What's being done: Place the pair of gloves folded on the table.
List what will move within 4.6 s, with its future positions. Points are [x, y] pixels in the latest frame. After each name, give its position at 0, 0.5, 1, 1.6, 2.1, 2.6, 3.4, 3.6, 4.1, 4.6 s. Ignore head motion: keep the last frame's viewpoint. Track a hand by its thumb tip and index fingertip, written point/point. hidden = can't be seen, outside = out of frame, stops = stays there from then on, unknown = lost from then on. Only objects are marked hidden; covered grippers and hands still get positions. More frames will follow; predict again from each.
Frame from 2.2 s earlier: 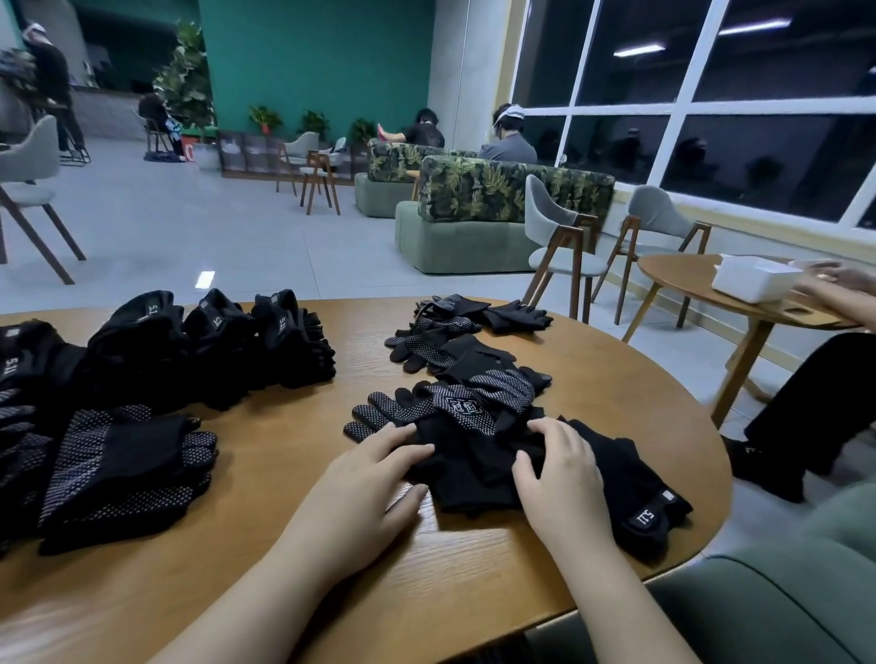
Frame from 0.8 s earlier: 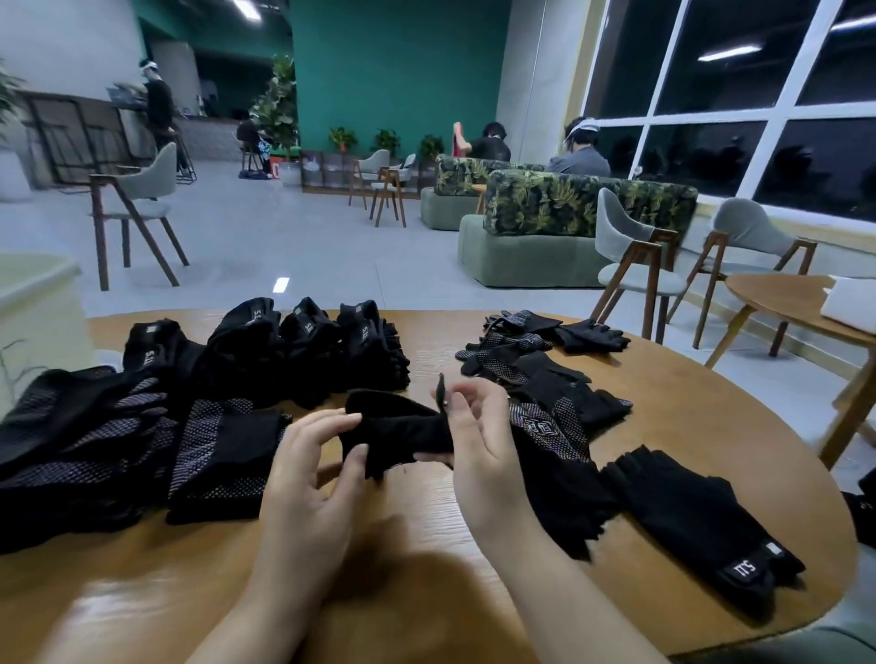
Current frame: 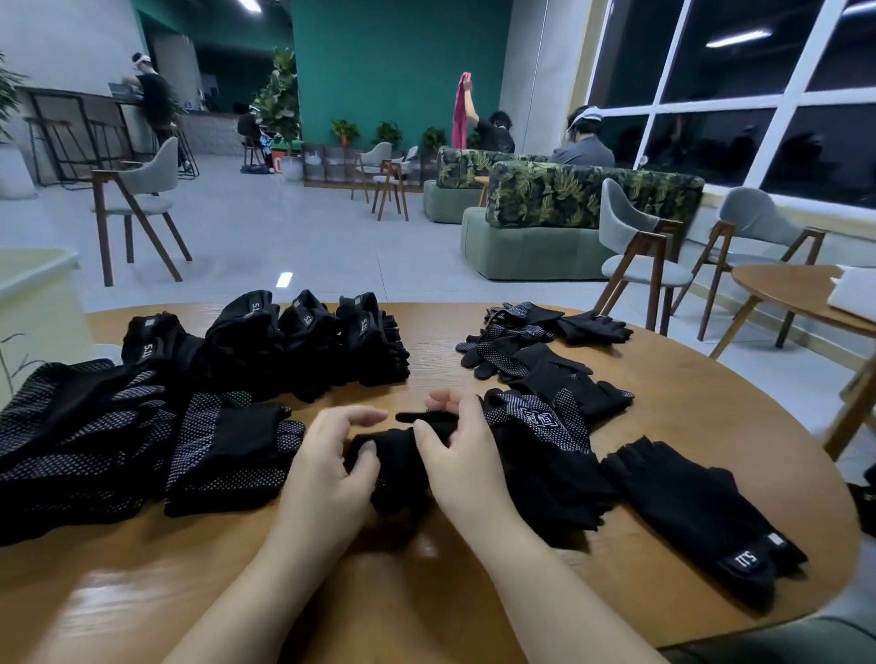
black knit glove with grip dots: [397, 465] [383, 471] [360, 492] [365, 555] [365, 555] [365, 555] [365, 555] [365, 555] [365, 555] hidden
black dotted glove with white logo: [545, 441] [545, 441] [545, 441] [544, 445] [546, 438] [472, 476] [412, 408] [388, 399] [365, 497] [367, 514]
left hand: [371, 439]/[388, 418] [355, 522]/[394, 499] [341, 537]/[376, 508] [394, 592]/[404, 554] [377, 597]/[411, 532] [412, 562]/[424, 536] [384, 382]/[390, 387] [351, 439]/[357, 426] [342, 588]/[357, 552] [353, 610]/[367, 598]
right hand: [415, 422]/[423, 396] [416, 456]/[402, 430] [413, 482]/[386, 440] [541, 489]/[551, 432] [570, 420]/[568, 401] [480, 522]/[462, 488] [429, 407]/[436, 396] [398, 432]/[397, 411] [411, 529]/[387, 500] [419, 560]/[390, 527]

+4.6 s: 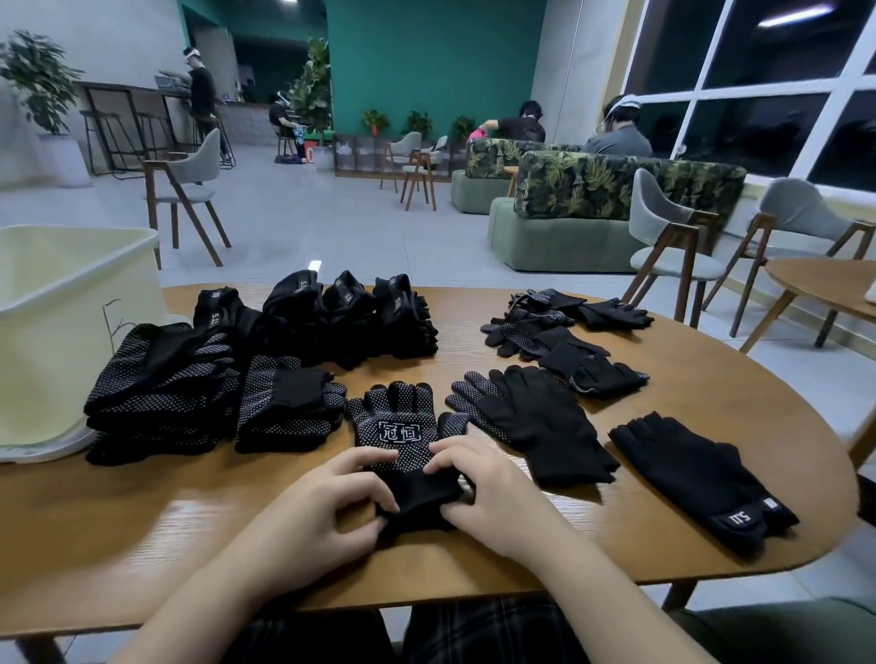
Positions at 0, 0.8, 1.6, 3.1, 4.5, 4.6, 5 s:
black knit glove with grip dots: hidden hidden hidden hidden [406, 452] [405, 440] [405, 420]
black dotted glove with white logo: [405, 449] [408, 455] [411, 456] [405, 456] [411, 451] [412, 445] [407, 424]
left hand: [391, 527]/[402, 520] [384, 417]/[389, 405] [365, 428]/[408, 413] [406, 543]/[410, 510] [396, 481]/[390, 481] [389, 466]/[387, 472] [382, 406]/[372, 397]
right hand: [445, 500]/[420, 471] [419, 379]/[440, 366] [401, 392]/[405, 340] [451, 466]/[453, 451] [441, 457]/[426, 447] [437, 440]/[424, 437] [415, 384]/[424, 382]

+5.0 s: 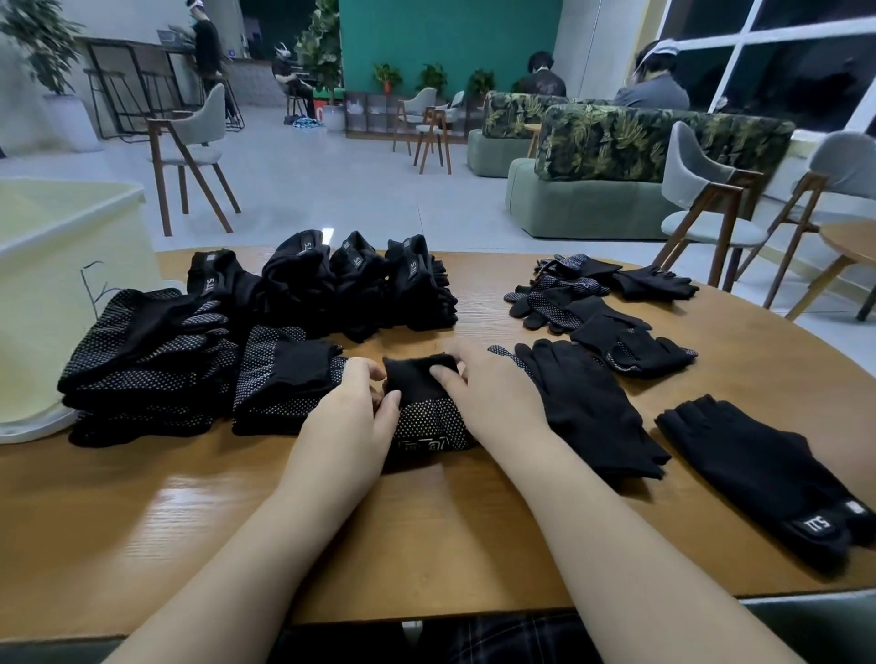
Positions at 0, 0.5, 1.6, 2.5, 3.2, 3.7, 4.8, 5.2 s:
black knit glove with grip dots: [424, 408] [418, 416] [382, 375] [314, 353] [312, 359] hidden hidden hidden
black dotted glove with white logo: [424, 405] [419, 414] [383, 365] [308, 343] [308, 350] [299, 352] [292, 363] [292, 363]
left hand: [396, 385]/[384, 375] [391, 440]/[405, 413] [358, 342]/[397, 299] [283, 324]/[268, 300] [265, 349]/[295, 330] [321, 387]/[317, 337] [430, 481]/[458, 423] [441, 488]/[458, 423]
right hand: [434, 359]/[443, 357] [436, 386]/[426, 385] [389, 355]/[404, 270] [321, 320]/[325, 296] [338, 358]/[341, 335] [386, 372]/[375, 354] [568, 453]/[579, 430] [612, 404]/[612, 394]

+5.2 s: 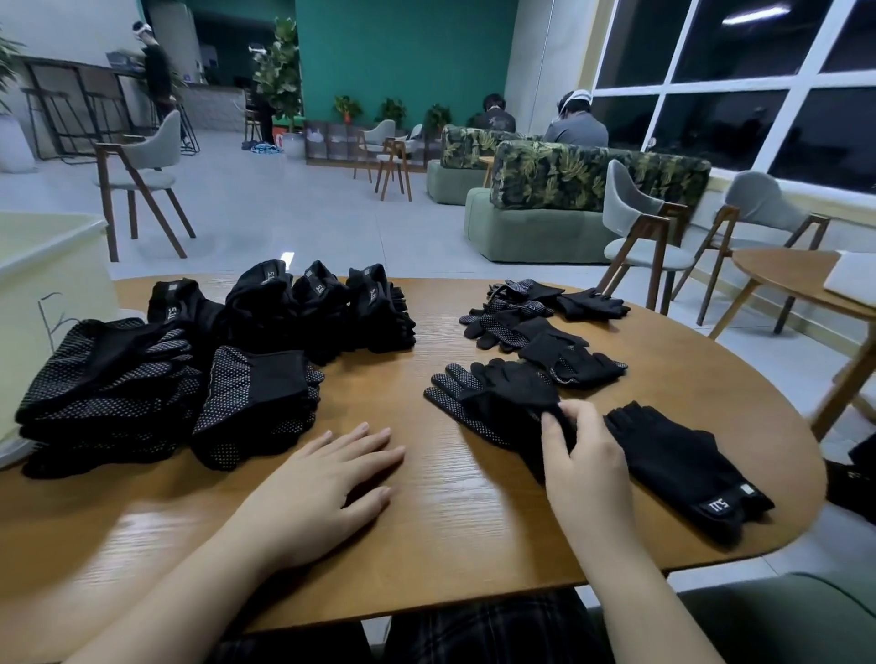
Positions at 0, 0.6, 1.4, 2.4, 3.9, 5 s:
black knit glove with grip dots: [523, 407] [436, 460] [414, 487] stops
black dotted glove with white logo: [572, 360] [572, 360] [566, 357] [423, 376] [420, 473] [422, 475]
left hand: [399, 494]/[415, 436] [388, 507]/[400, 501] [335, 512]/[385, 505] [387, 367]/[386, 324] [362, 536]/[399, 531] [406, 533]/[407, 529]
right hand: [547, 411]/[548, 402] [457, 460]/[451, 443] [551, 368]/[545, 363] [459, 346]/[447, 333] [417, 543]/[409, 528] [442, 417]/[421, 394]

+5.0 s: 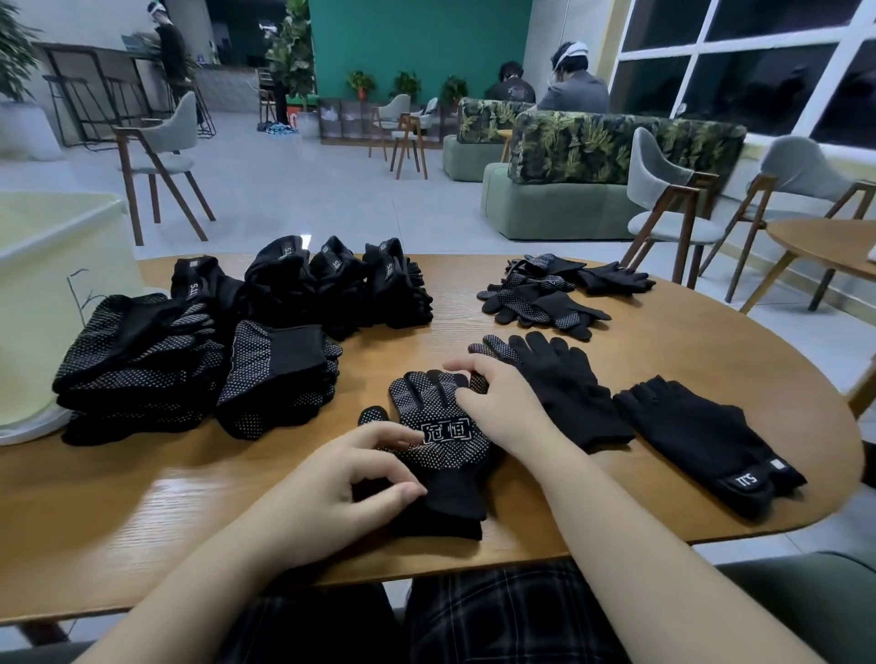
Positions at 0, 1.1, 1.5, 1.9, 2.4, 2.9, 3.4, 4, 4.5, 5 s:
black knit glove with grip dots: [438, 518] hidden hidden hidden hidden hidden hidden [445, 433] [439, 401] [431, 406]
black dotted glove with white logo: [441, 445] [435, 452] [435, 452] [438, 449] [443, 452] [446, 452] [447, 453] [444, 424] [438, 401] [429, 404]
left hand: [426, 499]/[427, 497] [393, 423]/[387, 417] [374, 419]/[388, 414] [409, 447]/[412, 443] [408, 511]/[428, 502] [415, 511]/[432, 488] [414, 517]/[424, 500] [417, 443]/[425, 439] [416, 375]/[407, 362] [394, 420]/[412, 398]
right hand: [461, 389]/[439, 367] [422, 363]/[429, 363] [411, 369]/[420, 381] [463, 394]/[460, 397] [501, 475]/[472, 474] [472, 502]/[470, 501] [473, 536]/[449, 499] [458, 448]/[467, 428] [465, 376]/[472, 381] [449, 391]/[442, 382]

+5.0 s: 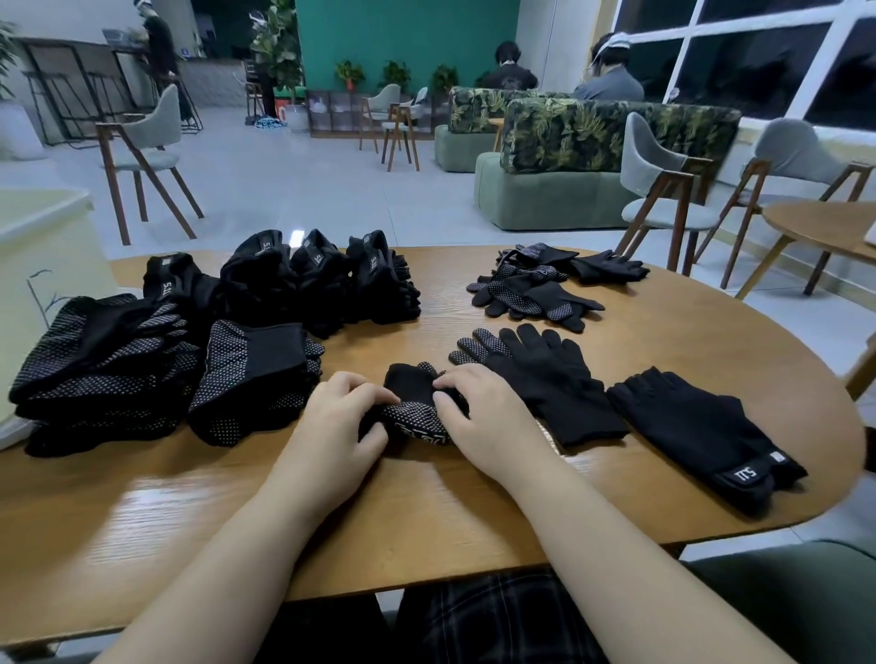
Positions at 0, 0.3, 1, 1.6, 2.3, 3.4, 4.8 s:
black knit glove with grip dots: [415, 408] [397, 418] [416, 401] [374, 388] [292, 330] [267, 351] hidden
black dotted glove with white logo: [415, 404] [398, 414] [415, 395] [374, 377] [284, 321] [258, 342] [253, 347]
left hand: [378, 422]/[397, 398] [334, 414]/[347, 373] [401, 370]/[365, 313] [379, 354]/[388, 304] [244, 314]/[264, 294] [257, 379]/[248, 378] [382, 436]/[396, 413]
right hand: [436, 390]/[429, 380] [435, 394]/[432, 392] [435, 388]/[457, 344] [380, 355]/[379, 339] [274, 276]/[274, 268] [308, 331]/[292, 319] [559, 420]/[558, 392]

